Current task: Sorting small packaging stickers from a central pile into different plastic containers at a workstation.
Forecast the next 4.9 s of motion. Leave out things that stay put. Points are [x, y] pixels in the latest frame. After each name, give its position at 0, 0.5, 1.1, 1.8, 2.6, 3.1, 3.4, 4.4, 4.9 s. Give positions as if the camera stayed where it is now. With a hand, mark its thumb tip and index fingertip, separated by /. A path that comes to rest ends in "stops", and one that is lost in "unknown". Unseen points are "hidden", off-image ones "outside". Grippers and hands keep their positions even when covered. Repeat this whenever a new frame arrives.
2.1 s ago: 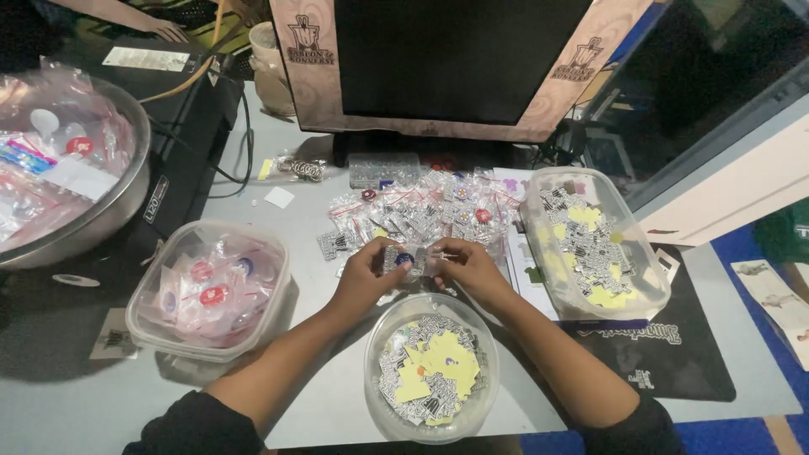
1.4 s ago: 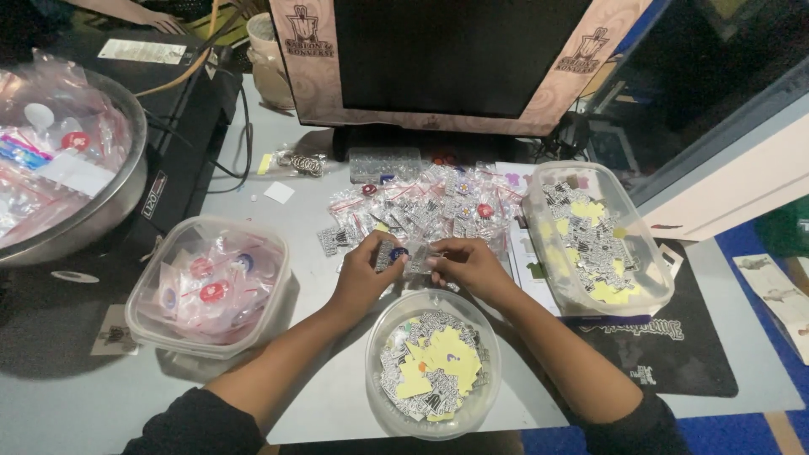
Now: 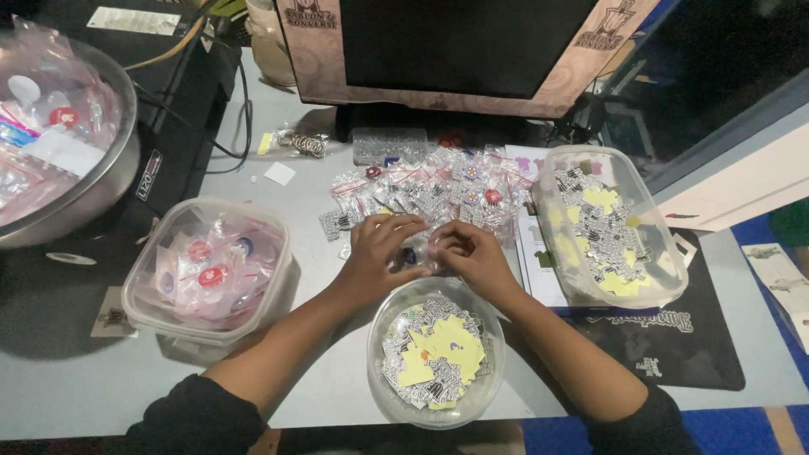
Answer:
small zip bag with dark blue round sticker: [412, 255] [410, 253] [395, 247] [398, 247] [410, 248] [413, 251] [418, 252] [399, 239] [413, 242]
black-and-white patterned sticker: hidden hidden [433, 298] [438, 241] [427, 245] hidden hidden hidden hidden
left hand: [430, 278]/[428, 229] [425, 267]/[424, 228] [422, 263]/[419, 226] [420, 265]/[422, 227] [417, 266]/[423, 233] [416, 268]/[428, 238] [420, 272]/[432, 244] [411, 249]/[404, 221] [416, 251]/[418, 229]
right hand: [431, 258]/[427, 239] [424, 254]/[423, 246] [449, 303]/[435, 299] [450, 248]/[443, 230] [429, 258]/[430, 252] [427, 262]/[427, 254] [429, 264]/[429, 256] [428, 252]/[432, 240] [429, 255]/[444, 247]

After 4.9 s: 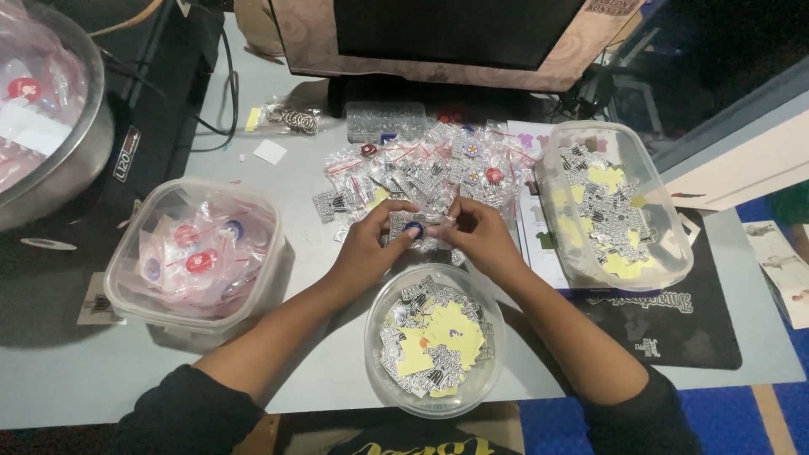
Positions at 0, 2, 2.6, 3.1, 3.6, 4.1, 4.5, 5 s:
small zip bag with dark blue round sticker: [413, 229] [472, 171] [474, 184] stops
small zip bag with pale blue round sticker: hidden hidden hidden hidden hidden [276, 210] [436, 256] [432, 257]
right hand: [428, 238]/[444, 230] [487, 175]/[508, 148] [490, 167]/[504, 135] [495, 188]/[510, 165] [483, 193]/[499, 170] [513, 211]/[527, 187] [451, 254]/[441, 245] [443, 253]/[434, 243]

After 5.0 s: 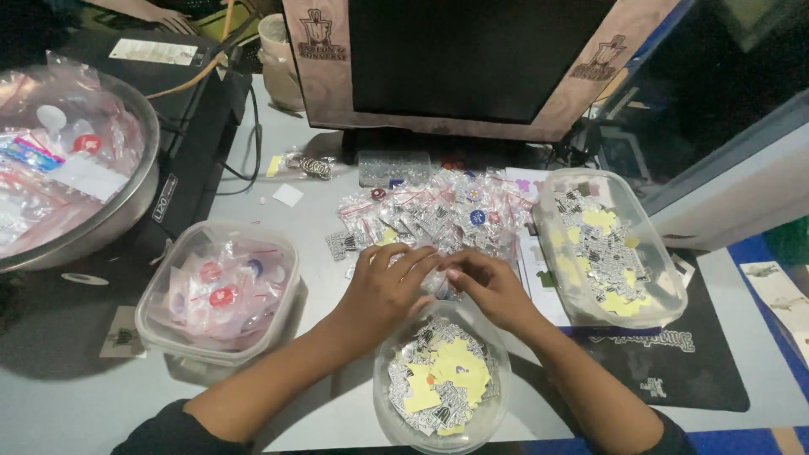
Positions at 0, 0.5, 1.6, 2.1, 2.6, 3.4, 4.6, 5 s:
small zip bag with pale blue round sticker: [436, 281] [415, 274] [418, 271] [413, 275] [396, 267] [396, 271] [412, 271] [411, 273]
black-and-white patterned sticker: hidden hidden hidden hidden [432, 305] [443, 259] [434, 255] [426, 261]
left hand: [432, 296]/[438, 256] [427, 279]/[421, 266] [427, 293]/[429, 252] [426, 288]/[427, 255] [420, 275]/[412, 244] [419, 280]/[414, 246] [423, 287]/[419, 250] [425, 286]/[420, 252]
right hand: [447, 276]/[437, 267] [435, 286]/[436, 279] [439, 279]/[439, 274] [434, 286]/[432, 277] [436, 304]/[434, 287] [455, 264]/[459, 253] [432, 268]/[433, 256] [420, 276]/[421, 265]

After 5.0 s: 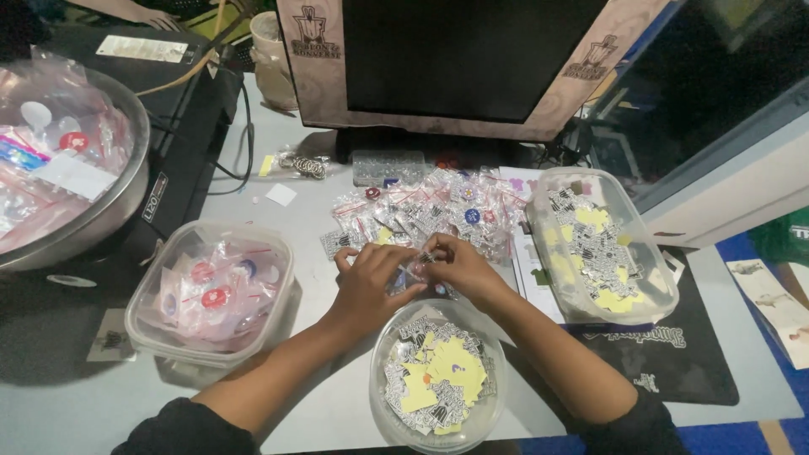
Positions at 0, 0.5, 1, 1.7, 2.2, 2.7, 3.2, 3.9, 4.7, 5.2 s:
black-and-white patterned sticker with yellow back: hidden hidden hidden hidden hidden hidden [408, 375] [431, 262] stops
right hand: [417, 277]/[418, 266] [413, 274]/[415, 272] [414, 279]/[418, 277] [418, 278]/[413, 264] [428, 274]/[419, 261] [422, 392]/[413, 372] [410, 362]/[416, 361] [445, 262]/[440, 245] [444, 273]/[443, 246] [443, 265]/[441, 256]

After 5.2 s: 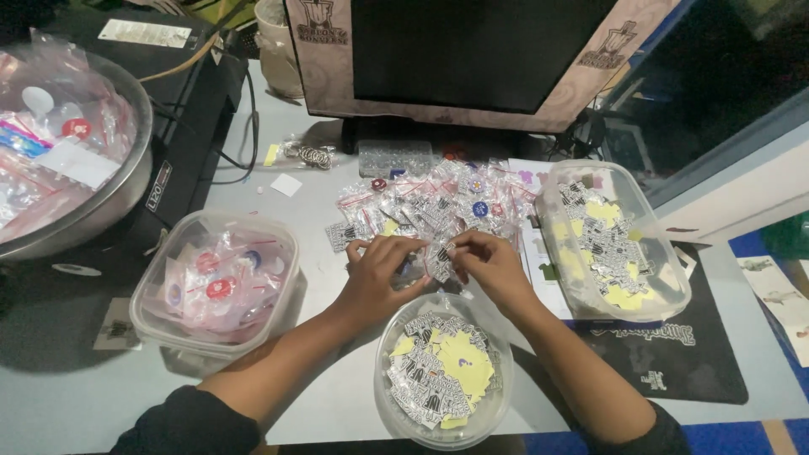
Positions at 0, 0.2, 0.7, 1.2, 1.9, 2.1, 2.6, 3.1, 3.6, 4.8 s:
left hand: [428, 281]/[427, 244] [430, 283]/[430, 245] [431, 281]/[424, 243] [433, 285]/[428, 245] [416, 258]/[413, 244] [416, 257]/[412, 249] [411, 257]/[409, 246] [431, 283]/[428, 234] [433, 287]/[429, 242] [425, 275]/[421, 243]
right hand: [451, 258]/[448, 249] [440, 270]/[445, 256] [426, 266]/[424, 250] [425, 269]/[422, 259] [425, 264]/[442, 262] [427, 264]/[444, 264] [437, 263]/[441, 259] [433, 265]/[434, 240] [430, 269]/[430, 247] [442, 330]/[429, 322]

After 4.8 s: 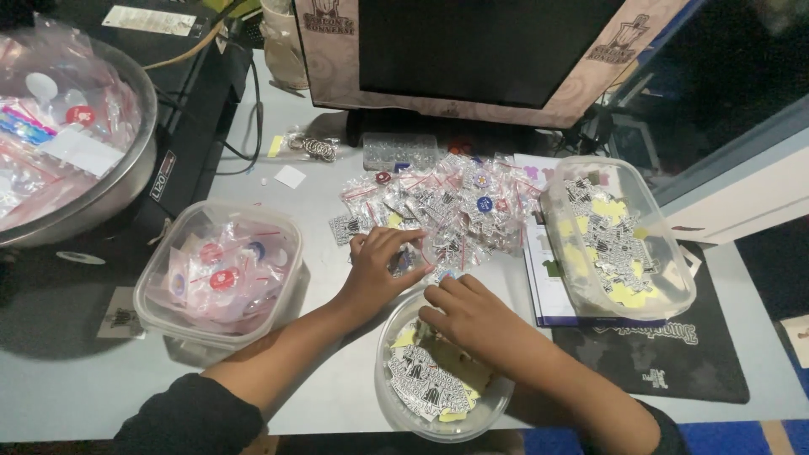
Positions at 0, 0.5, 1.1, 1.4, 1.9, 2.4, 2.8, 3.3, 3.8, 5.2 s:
small zip bag with pale blue round sticker: [407, 259] [409, 261] [418, 266] [422, 264] [422, 255] [423, 256] [430, 259] [431, 261] [432, 256] [426, 249]
black-and-white patterned sticker: [426, 331] [452, 245] [443, 256] [444, 253] hidden hidden hidden hidden hidden hidden
left hand: [429, 270]/[426, 237] [431, 274]/[427, 236] [439, 283]/[437, 244] [439, 283]/[436, 241] [430, 264]/[427, 234] [420, 257]/[420, 235] [429, 263]/[425, 238] [433, 265]/[428, 241] [435, 267]/[428, 239] [415, 251]/[415, 233]
right hand: [446, 325]/[433, 317] [456, 261]/[454, 248] [443, 271]/[443, 266] [434, 261]/[437, 258] [440, 266]/[436, 252] [437, 267]/[438, 256] [441, 268]/[445, 256] [441, 265]/[447, 258] [447, 266]/[448, 263] [456, 237]/[448, 235]

